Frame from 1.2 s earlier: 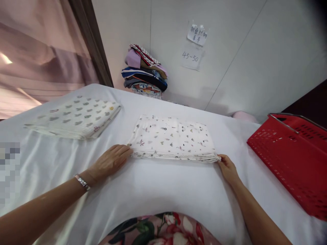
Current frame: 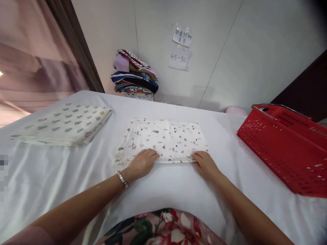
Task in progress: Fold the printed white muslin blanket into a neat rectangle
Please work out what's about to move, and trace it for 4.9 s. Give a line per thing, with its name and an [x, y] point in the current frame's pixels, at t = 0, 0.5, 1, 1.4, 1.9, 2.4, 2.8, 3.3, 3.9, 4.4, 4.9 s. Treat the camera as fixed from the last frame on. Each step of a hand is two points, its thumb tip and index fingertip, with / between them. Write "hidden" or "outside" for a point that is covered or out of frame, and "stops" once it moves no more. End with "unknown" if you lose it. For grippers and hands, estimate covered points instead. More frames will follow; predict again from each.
white muslin blanket with small colorful prints: [163, 141] [164, 140] [164, 140] [165, 139] [164, 139] [163, 139] [163, 139] [164, 139] [165, 141] [166, 146] [170, 149]
left hand: [153, 160]/[160, 158] [167, 160]/[168, 158] [167, 158]/[167, 159] [168, 164]/[170, 157] [168, 159]/[169, 158] [168, 158]/[168, 158] [166, 154]/[165, 157] [164, 160]/[168, 158] [164, 159]/[171, 158] [166, 168]/[171, 166] [137, 168]/[142, 165]
right hand: [198, 162]/[190, 157] [183, 160]/[181, 158] [185, 158]/[182, 159] [186, 159]/[182, 158] [185, 160]/[182, 159] [188, 159]/[185, 157] [189, 155]/[186, 156] [193, 162]/[187, 157] [215, 161]/[206, 156] [191, 169]/[183, 159] [170, 175]/[167, 159]

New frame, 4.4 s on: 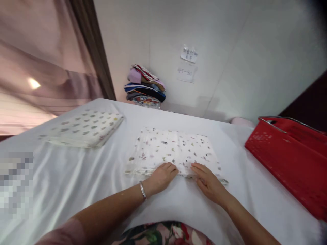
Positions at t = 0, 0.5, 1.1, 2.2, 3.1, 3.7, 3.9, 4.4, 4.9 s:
white muslin blanket with small colorful prints: [175, 152] [179, 156] [174, 159] [169, 151] stops
left hand: [174, 176]/[179, 174] [146, 174]/[150, 171] [122, 169]/[124, 171] [130, 158]/[130, 149] [152, 148]/[152, 141] [153, 139]/[151, 132] stops
right hand: [199, 178]/[190, 167] [176, 184]/[174, 167] unknown

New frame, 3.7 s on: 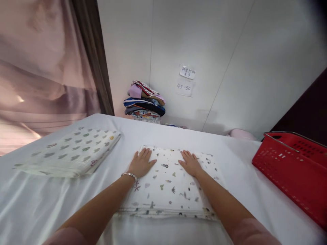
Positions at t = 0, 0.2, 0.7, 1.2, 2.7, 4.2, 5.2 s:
white muslin blanket with small colorful prints: [173, 179] [173, 179] [173, 179] [173, 179] [183, 203] [188, 211] [188, 204]
left hand: [154, 161]/[152, 152] [154, 160]/[151, 151] [154, 160]/[152, 151] [154, 161]/[152, 152] [170, 202]/[171, 186] [210, 208]/[213, 210] [227, 211]/[227, 213]
right hand: [179, 160]/[181, 152] [181, 160]/[182, 153] [200, 159]/[201, 154] [169, 159]/[172, 149] [244, 209]/[242, 214] [243, 217]/[239, 207] [242, 214]/[235, 206]

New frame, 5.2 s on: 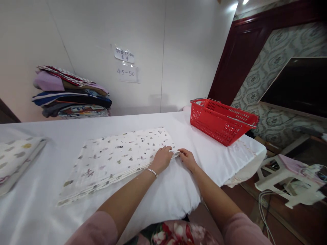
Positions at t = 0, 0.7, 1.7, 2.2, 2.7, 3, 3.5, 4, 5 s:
left hand: [171, 155]/[172, 157] [174, 154]/[176, 152] [176, 155]/[177, 155] [174, 156]/[176, 156] [166, 157]/[168, 157] [163, 159]/[167, 157] [163, 158]/[165, 158] [163, 160]/[166, 160] [165, 156]/[166, 156]

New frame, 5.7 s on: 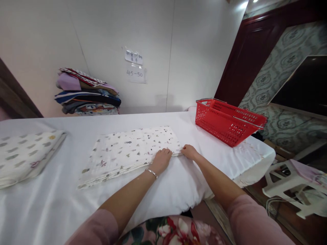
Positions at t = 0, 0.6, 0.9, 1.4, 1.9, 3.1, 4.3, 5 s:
left hand: [169, 156]/[171, 155] [163, 157]/[165, 156] [161, 159]/[163, 156] [163, 155]/[163, 158] [163, 156]/[164, 159] [160, 158]/[165, 157] [160, 157]/[164, 159] [164, 157]/[164, 159]

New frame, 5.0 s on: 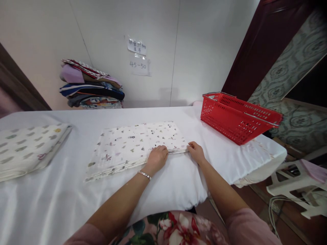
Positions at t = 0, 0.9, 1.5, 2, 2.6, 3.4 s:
left hand: [168, 153]/[167, 155] [164, 154]/[167, 155] [163, 154]/[168, 155] [163, 155]/[169, 154] [164, 158]/[168, 157] [154, 159]/[155, 157]
right hand: [188, 147]/[188, 145] [189, 146]/[188, 142] [191, 145]/[190, 142] [188, 144]/[189, 143] [185, 145]/[184, 139] [167, 153]/[163, 151]

